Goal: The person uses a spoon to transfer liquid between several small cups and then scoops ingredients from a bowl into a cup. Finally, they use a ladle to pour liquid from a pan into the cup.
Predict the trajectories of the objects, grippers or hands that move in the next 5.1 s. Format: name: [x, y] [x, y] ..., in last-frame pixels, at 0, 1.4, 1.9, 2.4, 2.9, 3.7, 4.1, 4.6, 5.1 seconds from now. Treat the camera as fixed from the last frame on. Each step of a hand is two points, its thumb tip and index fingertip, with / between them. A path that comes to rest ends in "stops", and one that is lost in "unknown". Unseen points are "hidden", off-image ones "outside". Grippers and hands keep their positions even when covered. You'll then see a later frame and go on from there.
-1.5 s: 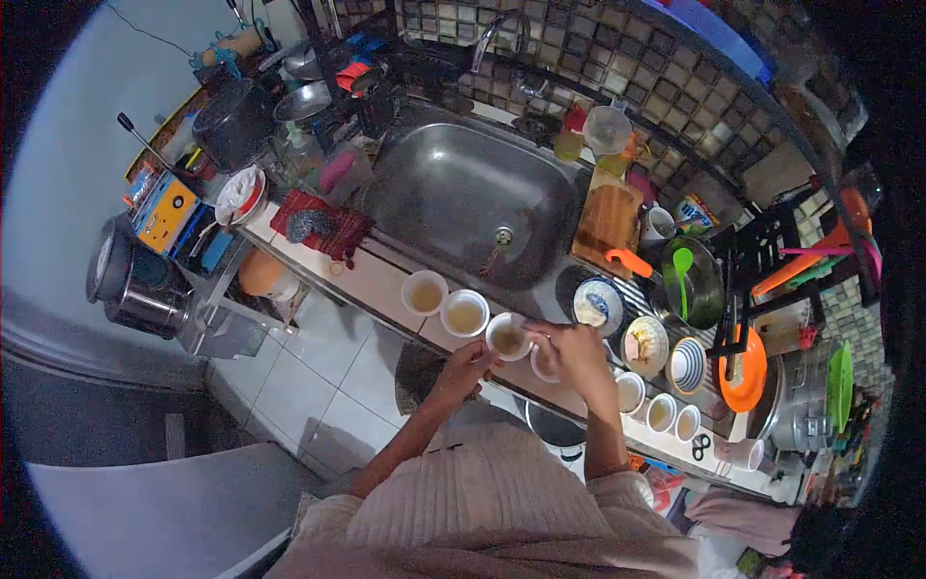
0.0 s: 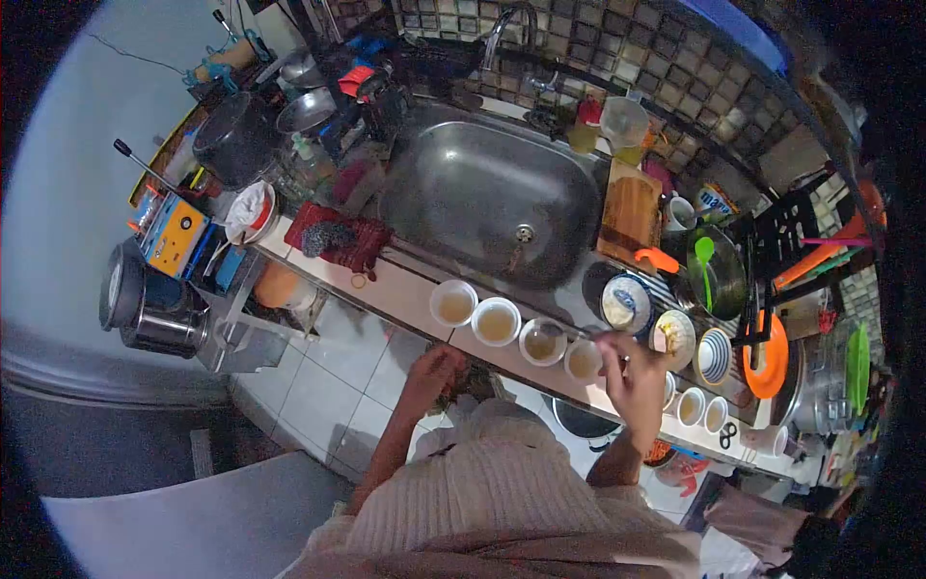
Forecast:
long metal spoon: [579, 334] [506, 326] [502, 323] [507, 313] [508, 309] [530, 312] [465, 311] [461, 296] [463, 307]
left hand: [453, 355]/[459, 366] [476, 337]/[480, 350] [478, 337]/[479, 351] [480, 340]/[482, 353] [480, 338]/[481, 352] [442, 326]/[447, 339] stops
right hand: [597, 349]/[600, 344] [506, 330]/[500, 322] [503, 321]/[503, 318] [511, 311]/[509, 307] [510, 309]/[511, 304] [546, 312]/[548, 308] [475, 310]/[476, 302] [464, 298]/[466, 295] [466, 309]/[467, 303]

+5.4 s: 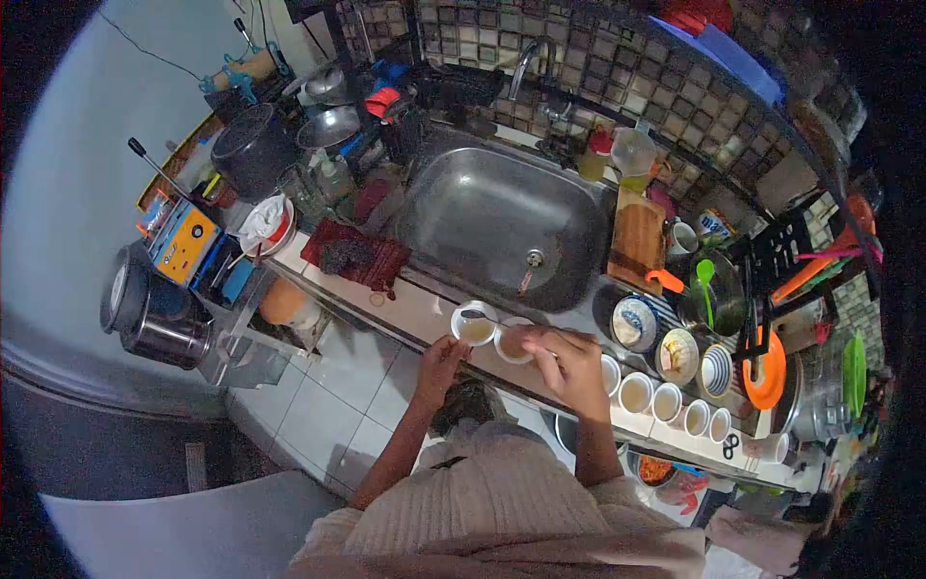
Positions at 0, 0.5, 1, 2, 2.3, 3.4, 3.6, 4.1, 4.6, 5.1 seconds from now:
long metal spoon: [506, 326] [531, 333] [610, 354] [647, 408] [623, 401] [620, 393] [627, 384] [626, 387] [630, 391] [654, 406]
left hand: [463, 341]/[465, 354] [461, 341]/[466, 354] [467, 397]/[468, 404] [563, 409]/[566, 398] [585, 400]/[587, 403] stops
right hand: [530, 349]/[529, 340] [564, 353]/[561, 346] [659, 365]/[650, 362] [642, 421]/[646, 418] [623, 410]/[625, 403] [619, 399]/[618, 392] [625, 388]/[624, 382] [623, 396]/[621, 390] [628, 400]/[626, 393] [657, 417]/[656, 408]

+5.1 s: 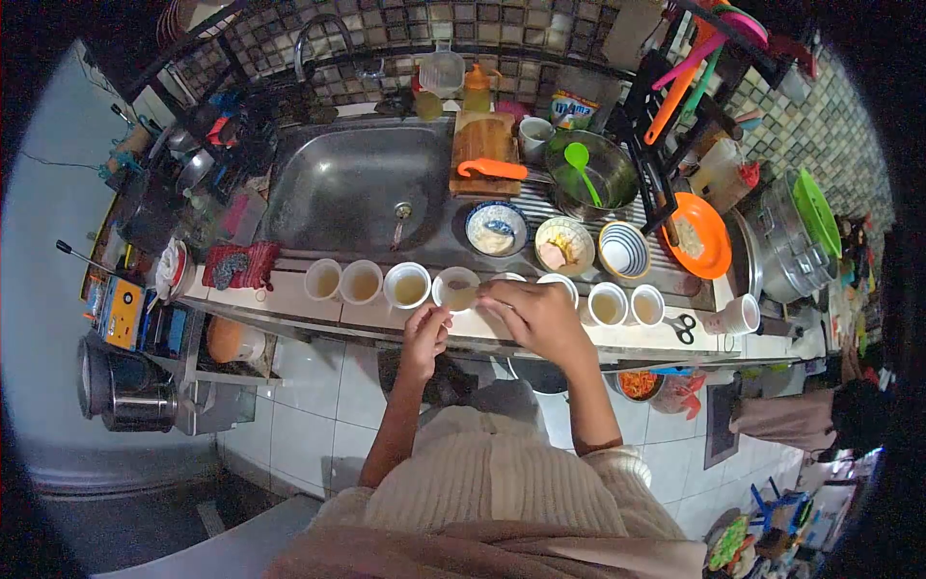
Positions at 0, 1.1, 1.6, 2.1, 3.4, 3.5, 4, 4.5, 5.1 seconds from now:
long metal spoon: [482, 292] [517, 295] [549, 298] [549, 301] [558, 301] [560, 302] [541, 306] [511, 284] [525, 275]
left hand: [445, 312]/[443, 315] [444, 310]/[443, 314] [469, 325]/[472, 329] [494, 320]/[498, 328] [494, 318]/[492, 326] [494, 318]/[491, 326] [489, 314]/[498, 325] stops
right hand: [490, 303]/[489, 295] [554, 329]/[549, 322] [584, 308]/[575, 305] [585, 300]/[575, 300] [616, 291]/[609, 286] [620, 291]/[616, 285] [566, 307]/[561, 299] [504, 281]/[507, 274] [522, 264]/[529, 265]

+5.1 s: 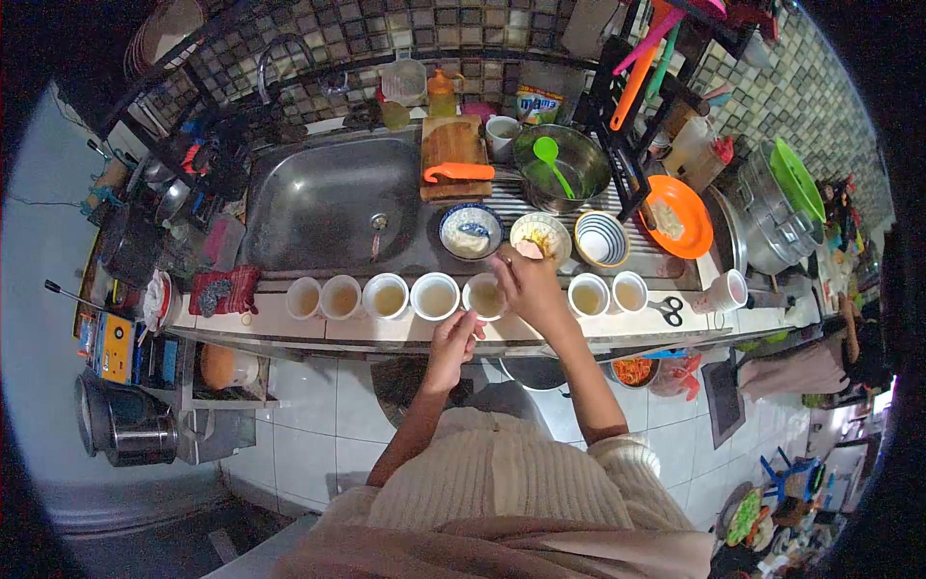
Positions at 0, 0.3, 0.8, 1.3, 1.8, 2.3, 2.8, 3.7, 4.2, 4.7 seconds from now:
long metal spoon: [499, 275] [500, 281] [496, 281] [496, 287] [494, 294] [493, 293] [494, 293] [503, 297] [521, 300] [526, 311]
right hand: [495, 264]/[502, 264] [495, 274]/[499, 270] [493, 280]/[495, 276] [491, 291]/[495, 286] [492, 293]/[494, 288] [489, 294]/[490, 289] [492, 290]/[491, 287] [503, 292]/[502, 293] [545, 318]/[544, 311] [551, 307]/[541, 305]

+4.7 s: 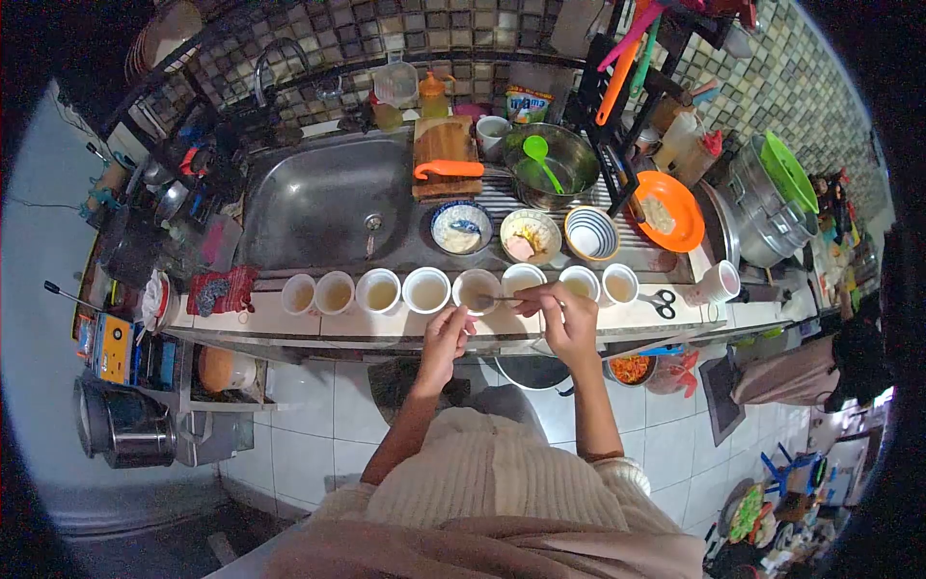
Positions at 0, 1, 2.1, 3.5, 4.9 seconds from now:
long metal spoon: [514, 300] [522, 290] [484, 269] [517, 283] [599, 293]
left hand: [462, 309]/[473, 321] [462, 309]/[472, 322] [463, 310]/[472, 320] [459, 319]/[470, 324] [475, 346]/[481, 351]
right hand: [538, 295]/[528, 294] [587, 272]/[579, 269] [479, 259]/[485, 258] [579, 257]/[561, 263] [613, 284]/[607, 286]

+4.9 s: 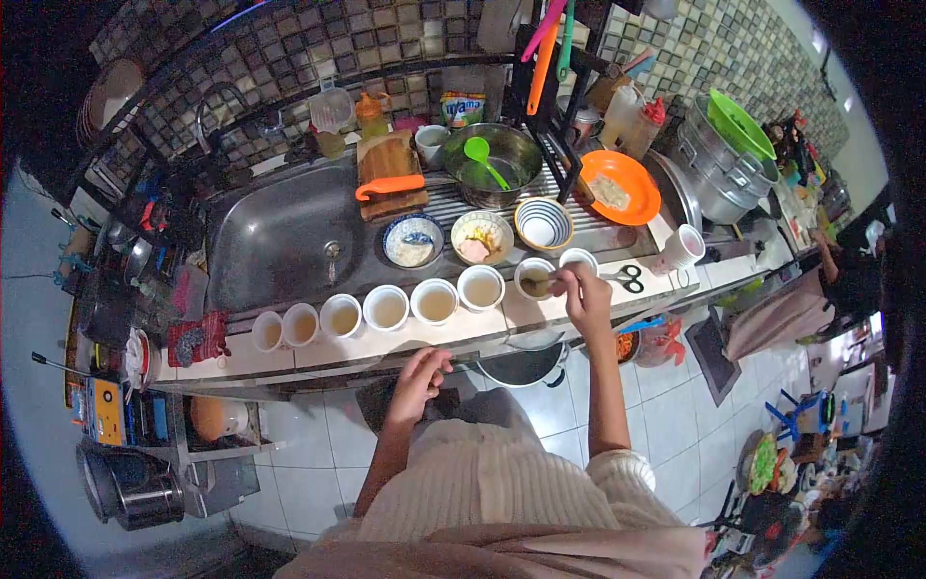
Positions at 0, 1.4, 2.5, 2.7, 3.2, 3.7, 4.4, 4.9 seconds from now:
long metal spoon: [554, 281] [552, 271] [541, 266] [543, 262] [551, 269] [593, 252] [617, 259] [613, 263]
left hand: [440, 355]/[448, 358] [530, 295]/[538, 312] [521, 298]/[529, 315] [516, 301]/[527, 317] [517, 300]/[527, 315] [519, 299]/[529, 315] [558, 313]/[559, 322] [553, 316]/[556, 323]
right hand: [566, 269]/[561, 273] [556, 266]/[558, 262] [543, 268]/[540, 263] [551, 259]/[548, 255] [558, 277]/[551, 272] [633, 261]/[630, 262] [654, 245]/[644, 247] [663, 243]/[653, 245]

